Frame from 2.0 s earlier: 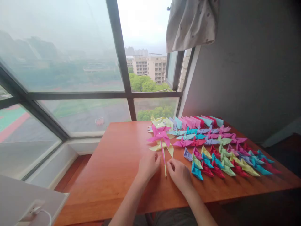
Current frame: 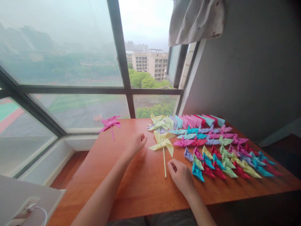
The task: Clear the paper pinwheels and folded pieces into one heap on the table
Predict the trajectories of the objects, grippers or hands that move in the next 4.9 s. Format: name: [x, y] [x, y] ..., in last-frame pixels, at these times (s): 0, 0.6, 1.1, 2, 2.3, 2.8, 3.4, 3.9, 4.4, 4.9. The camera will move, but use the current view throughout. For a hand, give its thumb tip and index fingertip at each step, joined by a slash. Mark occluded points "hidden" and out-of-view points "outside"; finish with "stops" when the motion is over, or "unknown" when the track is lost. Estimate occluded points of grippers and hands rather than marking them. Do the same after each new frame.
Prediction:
pale green paper pinwheel: [159, 124] [160, 123] [143, 113] [124, 122] stops
yellow paper pinwheel: [163, 142] [163, 142] [163, 142] [163, 142] [163, 142] [162, 141] [146, 140] [97, 132] [95, 142] [96, 140]
lavender paper pinwheel: hidden hidden [159, 128] [159, 128] [159, 128] [159, 128] [159, 128] [159, 128] [157, 129] [125, 129]
left hand: [145, 137]/[144, 141] [161, 140]/[158, 142] [144, 134]/[143, 138] [152, 166]/[150, 170] [155, 170]/[154, 174] [154, 174]/[154, 177] [151, 167]/[152, 174] [109, 148]/[109, 154] [114, 155]/[113, 159] [134, 175]/[135, 178]
right hand: [170, 163]/[170, 168] [170, 163]/[170, 168] [170, 163]/[169, 169] [167, 164]/[168, 168] [166, 165]/[168, 167] [168, 165]/[168, 168] [153, 171]/[153, 176] [162, 157]/[165, 155] [163, 150]/[164, 150] [142, 162]/[141, 161]

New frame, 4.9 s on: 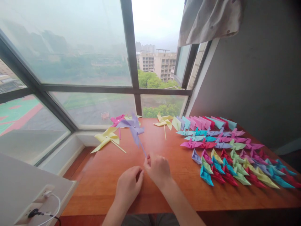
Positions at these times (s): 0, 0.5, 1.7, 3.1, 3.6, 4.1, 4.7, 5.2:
lavender paper pinwheel: [134, 127] [99, 156] stops
second yellow paper pinwheel: [164, 121] [164, 121] [139, 118] [118, 131] [127, 122] [139, 120] stops
left hand: [142, 172]/[142, 175] [143, 179]/[144, 183] [143, 175]/[143, 179] [142, 175]/[144, 176] [142, 175]/[143, 180] [143, 175]/[143, 180] [149, 171]/[149, 175] [192, 190]/[190, 162]
right hand: [149, 160]/[148, 159] [148, 150]/[150, 150] [152, 144]/[152, 144] [132, 149]/[133, 145] [141, 143]/[141, 143] [146, 140]/[149, 136] [191, 163]/[187, 158] [245, 172]/[243, 163]

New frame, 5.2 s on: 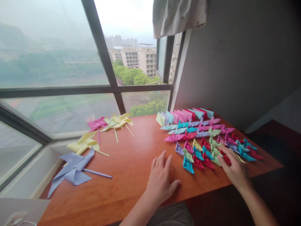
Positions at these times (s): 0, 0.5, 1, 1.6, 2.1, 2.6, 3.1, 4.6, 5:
bunch of colorful paper boats: [198, 155] [198, 155] [199, 155] [197, 158] [166, 152] [115, 149] [117, 144] [115, 150] [115, 150]
pink paper crane: [174, 137] [174, 137] [174, 137] [174, 137] [174, 137] [174, 137] [160, 137] hidden hidden
left hand: [176, 183]/[173, 157] [193, 178]/[186, 149] [193, 181]/[187, 150] [199, 179]/[192, 148] [161, 167]/[166, 152] [114, 157]/[111, 144] [126, 151]/[124, 140] [105, 134]/[103, 126] [158, 141]/[157, 129]
right hand: [220, 156]/[219, 148] [207, 154]/[207, 147] [207, 152]/[206, 144] [198, 151]/[195, 145] [171, 146]/[169, 142] [129, 135]/[130, 129] [160, 143]/[159, 135] [143, 139]/[143, 134] [201, 138]/[200, 133]

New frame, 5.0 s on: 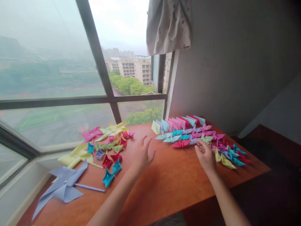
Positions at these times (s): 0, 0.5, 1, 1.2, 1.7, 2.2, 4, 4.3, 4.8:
bunch of blue, red and lavender paper cranes: [181, 140] [181, 137] [173, 143] [149, 144] [119, 148] [111, 154] stops
pile of mixed paper boats and cranes: [222, 149] [222, 149] [222, 149] [222, 149] [222, 149] [222, 149] [222, 149] [216, 145] [214, 147]
left hand: [153, 150]/[152, 138] [181, 145]/[177, 134] [170, 146]/[172, 145] [143, 147]/[146, 146] [117, 150]/[117, 146] [169, 142]/[170, 134] [155, 178]/[161, 176] [156, 176]/[162, 176] [157, 175]/[163, 176]
right hand: [195, 146]/[194, 141] [186, 137]/[185, 135] [177, 141]/[173, 141] [153, 140]/[150, 139] [156, 135]/[154, 131] [187, 132]/[187, 127] [236, 132]/[230, 131] [219, 127]/[212, 127] [213, 126]/[209, 125]

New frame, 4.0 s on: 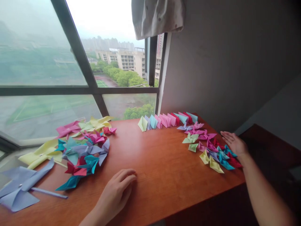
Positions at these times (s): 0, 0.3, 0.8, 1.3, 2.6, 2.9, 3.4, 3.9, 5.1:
pile of mixed paper boats and cranes: [212, 148] [206, 146] [203, 147] [196, 148] [115, 161] [119, 167] [107, 156] stops
left hand: [129, 183]/[138, 181] [131, 181]/[139, 181] [132, 180]/[140, 181] [177, 138]/[181, 130] [105, 193]/[112, 179] outside/[161, 217] [111, 202]/[115, 184] [110, 206]/[122, 193] [150, 133]/[150, 130]
right hand: [228, 133]/[223, 131] [211, 126]/[204, 126] [204, 125]/[201, 123] [193, 132]/[190, 129] [109, 129]/[107, 126] [144, 148]/[141, 137] [112, 161]/[112, 146] [133, 146]/[131, 142] [158, 127]/[158, 129]

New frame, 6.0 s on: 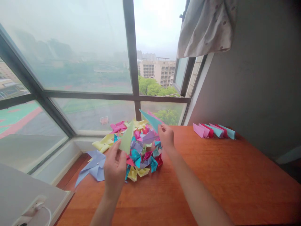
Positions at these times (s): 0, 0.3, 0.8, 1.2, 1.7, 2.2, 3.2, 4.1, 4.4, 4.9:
pale green paper airplane: [127, 138] [110, 154] [114, 155] stops
lavender paper airplane: [150, 137] [150, 137] [153, 146] [152, 146] [153, 146] [138, 136] [124, 130] [122, 132] stops
bunch of light blue and pink paper airplanes: [153, 121] [145, 126] stops
bunch of pink and red paper airplanes: [202, 131] [202, 131] [202, 131] [202, 130] [202, 134] [197, 134] [198, 136] [188, 135] [150, 141] [145, 144]
left hand: [125, 151]/[122, 141] [119, 167]/[118, 159] [152, 161]/[156, 154] [154, 163]/[159, 157] [150, 152]/[153, 149] [130, 142]/[133, 138] [122, 140]/[124, 136] [126, 158]/[129, 153] [128, 160]/[131, 156] [161, 175]/[168, 170]
right hand: [159, 126]/[157, 131] [161, 130]/[158, 129] [210, 134]/[210, 133] [207, 131]/[205, 130] [210, 136]/[206, 135] [200, 136]/[200, 130] [199, 136]/[198, 133] [192, 136]/[189, 134] [163, 141]/[161, 136] [211, 135]/[213, 131]

